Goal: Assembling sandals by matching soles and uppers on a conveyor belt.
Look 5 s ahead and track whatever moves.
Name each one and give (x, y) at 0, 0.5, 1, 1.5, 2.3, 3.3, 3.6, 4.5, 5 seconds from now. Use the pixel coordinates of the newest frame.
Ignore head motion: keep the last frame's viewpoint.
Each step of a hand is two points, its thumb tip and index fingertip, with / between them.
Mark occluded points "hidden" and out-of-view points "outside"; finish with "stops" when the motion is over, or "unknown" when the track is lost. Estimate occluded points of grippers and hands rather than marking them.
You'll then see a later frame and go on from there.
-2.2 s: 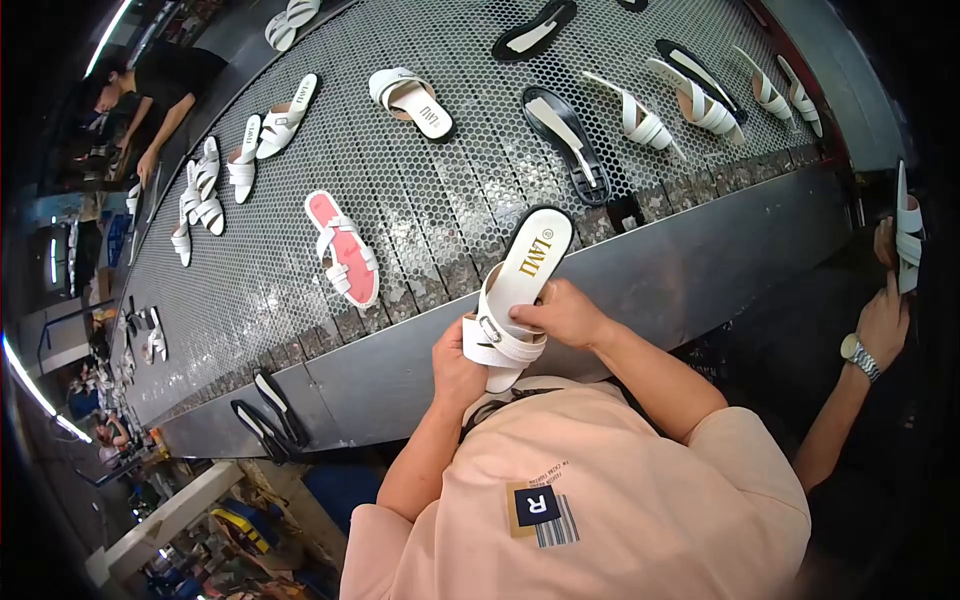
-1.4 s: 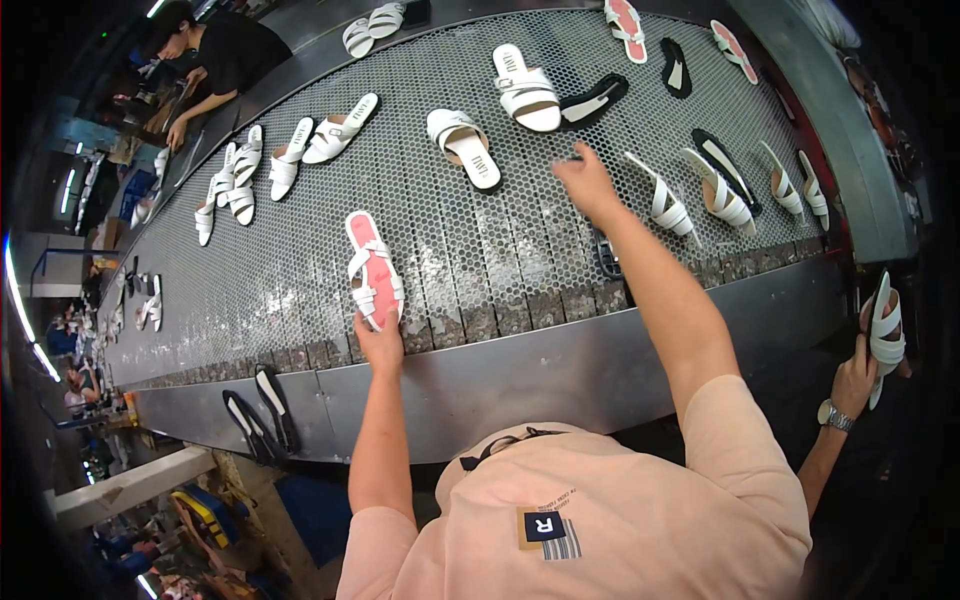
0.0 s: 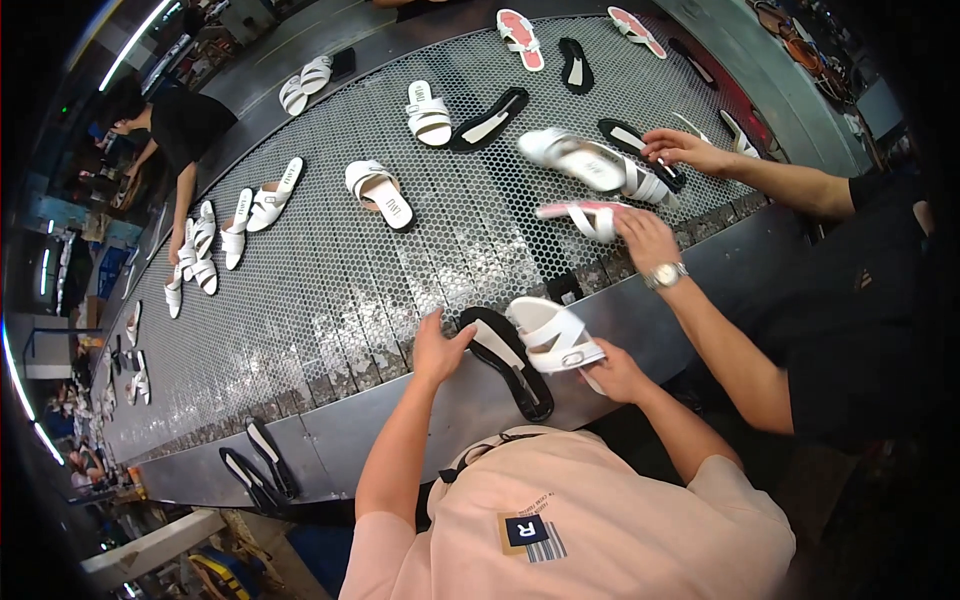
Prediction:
white sandal upper with pink underside: (561, 340) (576, 332) (532, 343) (530, 344) (546, 336) (554, 337) (571, 339) (577, 346) (584, 350)
black sole with pale strip: (506, 361) (509, 343) (512, 341) (524, 333) (546, 323) (561, 320) hidden hidden hidden
left hand: (467, 326)/(439, 313) (461, 314)/(466, 314) (484, 324)/(473, 300) (500, 322)/(487, 302) (514, 316)/(503, 299) (523, 324)/(519, 313) (541, 323)/(530, 313) (539, 338)/(544, 345) (536, 335)/(537, 336)
right hand: (586, 363)/(575, 348) (591, 354)/(585, 353) (549, 366)/(539, 366) (546, 372)/(538, 374) (559, 365)/(550, 368) (567, 365)/(559, 364) (592, 356)/(582, 358) (595, 347)/(592, 352) (605, 350)/(599, 351)

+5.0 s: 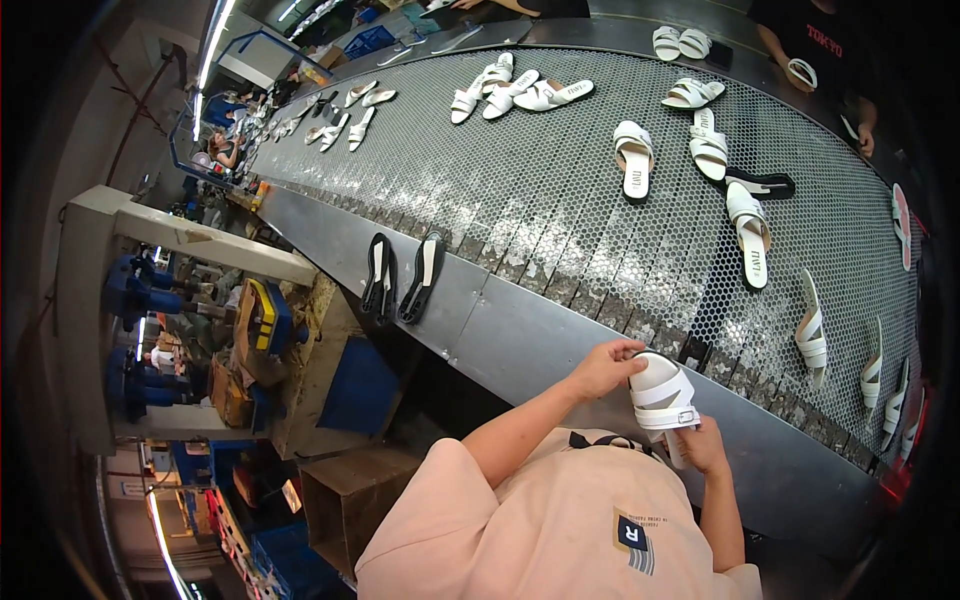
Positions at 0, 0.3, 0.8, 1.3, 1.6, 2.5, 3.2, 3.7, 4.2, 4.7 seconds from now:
white sandal upper with pink underside: (663, 402) (661, 412) (666, 415) (665, 412) (661, 406) (663, 405) (681, 413) (709, 432) (714, 441) (719, 448)
black sole with pale strip: hidden hidden hidden hidden hidden hidden (690, 431) (710, 439) (716, 447) (720, 453)
left hand: (646, 358)/(646, 361) (650, 362)/(646, 367) (660, 375)/(658, 374) (648, 371)/(646, 370) (631, 376)/(622, 364) (686, 447)/(704, 431) (700, 459)/(724, 438) (704, 457)/(736, 431) (707, 463)/(739, 437) (710, 469)/(740, 443)
right hand: (673, 426)/(669, 422) (672, 430)/(669, 426) (676, 431)/(672, 428) (690, 436)/(691, 435) (697, 433)/(700, 433) (703, 439)/(705, 439) (708, 470)/(729, 433) (720, 473)/(736, 430) (720, 479)/(736, 434) (728, 479)/(742, 439)

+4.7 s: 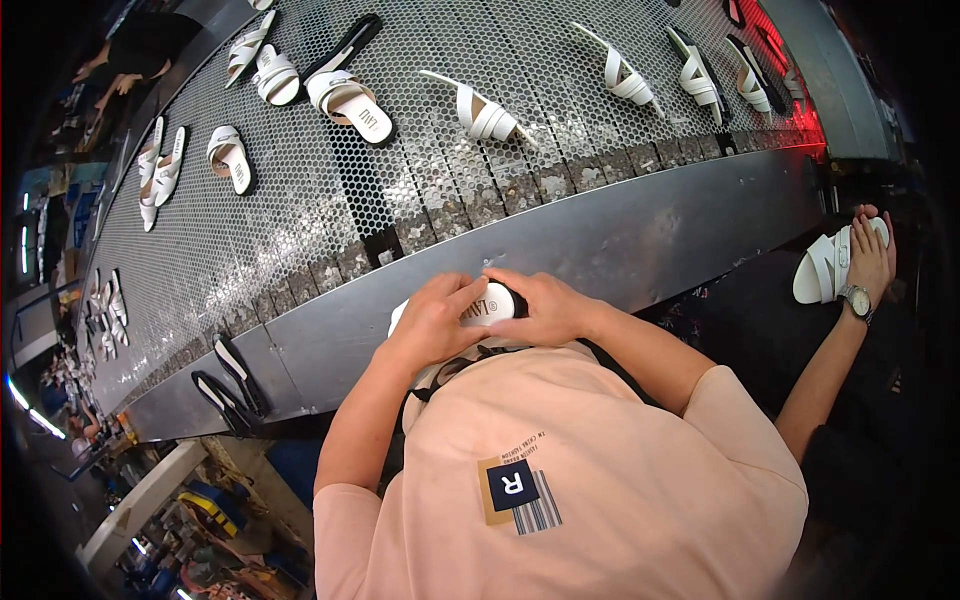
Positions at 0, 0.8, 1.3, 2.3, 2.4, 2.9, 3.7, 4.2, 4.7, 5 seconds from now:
white sandal upper with pink underside: (465, 307) (482, 281) (488, 262) (511, 245) (516, 246) (539, 236) (477, 87) outside stops
black sole with pale strip: (471, 310) (491, 277) (505, 259) (521, 242) (524, 243) (548, 233) hidden hidden hidden hidden
white sandal upper with pink underside: (483, 112) (483, 112) (483, 112) (483, 112) (483, 112) (483, 112) (471, 118) (464, 121) (540, 240) (632, 245)
left hand: (483, 329)/(485, 282) (516, 241)/(506, 219) (510, 191)/(504, 187) (511, 225)/(506, 232) (511, 225)/(507, 232) (539, 300)/(526, 259) (495, 122)/(481, 109) (488, 150)/(497, 133) (447, 244)/(423, 229) (317, 361)/(281, 371)
right hand: (502, 326)/(487, 275) (525, 224)/(516, 208) (525, 181)/(516, 180) (527, 238)/(516, 237) (530, 251)/(518, 247) (552, 244)/(535, 234) (609, 233)/(595, 233) (606, 232)/(604, 215) (580, 272)/(565, 260) (644, 268)/(630, 258)

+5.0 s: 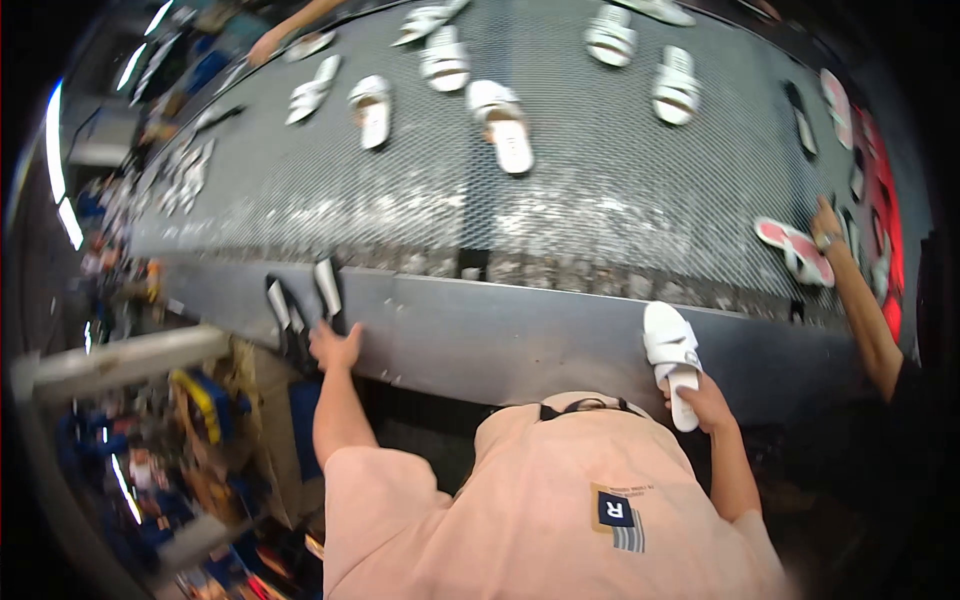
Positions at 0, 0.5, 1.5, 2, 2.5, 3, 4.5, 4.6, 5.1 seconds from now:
white sandal upper with pink underside: (674, 360) (673, 351) (670, 343) (678, 338) (683, 338) (688, 339) (693, 358) (690, 353) (704, 341)
black sole with pale strip: (330, 294) (535, 317) (703, 320) (772, 313) (783, 315) (790, 317) (803, 330) (801, 328) (821, 338)
left hand: (354, 330)/(316, 322) (520, 351)/(484, 315) (615, 273)/(611, 271) (678, 291)/(670, 264) (687, 293)/(681, 269) (691, 290)/(687, 275) (688, 322)/(684, 315) (685, 317)/(680, 310) (722, 365)/(740, 336)
right hand: (675, 385)/(667, 371) (680, 373)/(674, 363) (682, 366)/(674, 358) (683, 358)/(672, 355) (690, 357)/(679, 355) (695, 357)/(684, 355) (710, 370)/(704, 367) (715, 371)/(714, 367) (729, 363)/(726, 364)

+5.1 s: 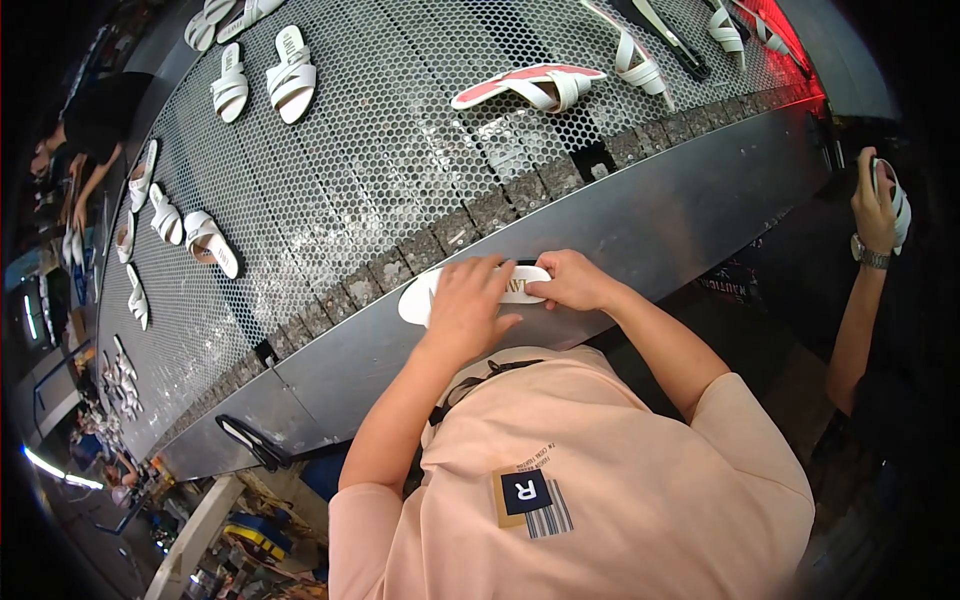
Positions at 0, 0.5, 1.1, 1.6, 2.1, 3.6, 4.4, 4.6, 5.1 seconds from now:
white sandal upper with pink underside: (477, 289) (483, 287) (494, 296) (506, 295) (535, 288) (548, 252) (587, 229) (586, 224) (444, 16)
black sole with pale strip: (483, 286) (507, 282) (512, 294) (521, 293) (549, 284) (560, 245) (598, 223) (596, 218) hidden
left hand: (504, 308)/(503, 267) (518, 303)/(525, 256) (522, 313)/(528, 263) (537, 313)/(543, 265) (561, 298)/(560, 243) (566, 217)/(549, 218) (569, 259)/(565, 245) (571, 260)/(565, 245) (459, 64)/(449, 65)
right hand: (529, 289)/(537, 286) (553, 291)/(540, 242) (551, 311)/(537, 260) (562, 314)/(544, 257) (576, 269)/(562, 236) (565, 247)/(558, 253) (603, 215)/(588, 208) (603, 213)/(588, 210) (625, 220)/(609, 215)

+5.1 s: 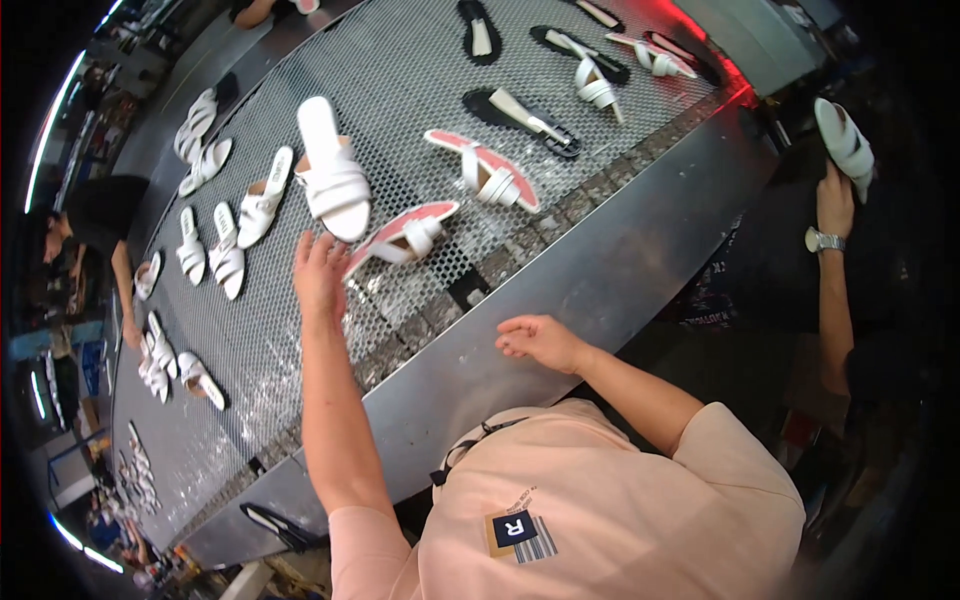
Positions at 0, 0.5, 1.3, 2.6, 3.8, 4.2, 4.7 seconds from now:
white sandal upper with pink underside: (331, 169) (302, 111) stops
white sandal upper with pink underside: (401, 235) (378, 283) (563, 314) (556, 321) (594, 295) (594, 280) (539, 299)
black sole with pale strip: (278, 525) (278, 525) (276, 529) (437, 419) (537, 336) (569, 300) (580, 245)
left hand: (330, 241)/(332, 233) (425, 325)/(429, 323) (316, 520)/(313, 541) (449, 429)/(413, 410) (408, 331)/(407, 321) (423, 303)/(434, 283) (487, 285)/(466, 248)
right hand: (505, 337)/(497, 331) (483, 339)/(477, 313) (576, 339)/(564, 331) (575, 339)/(562, 327) (604, 307)/(595, 303) (610, 298)/(599, 293) (564, 309)/(556, 305)

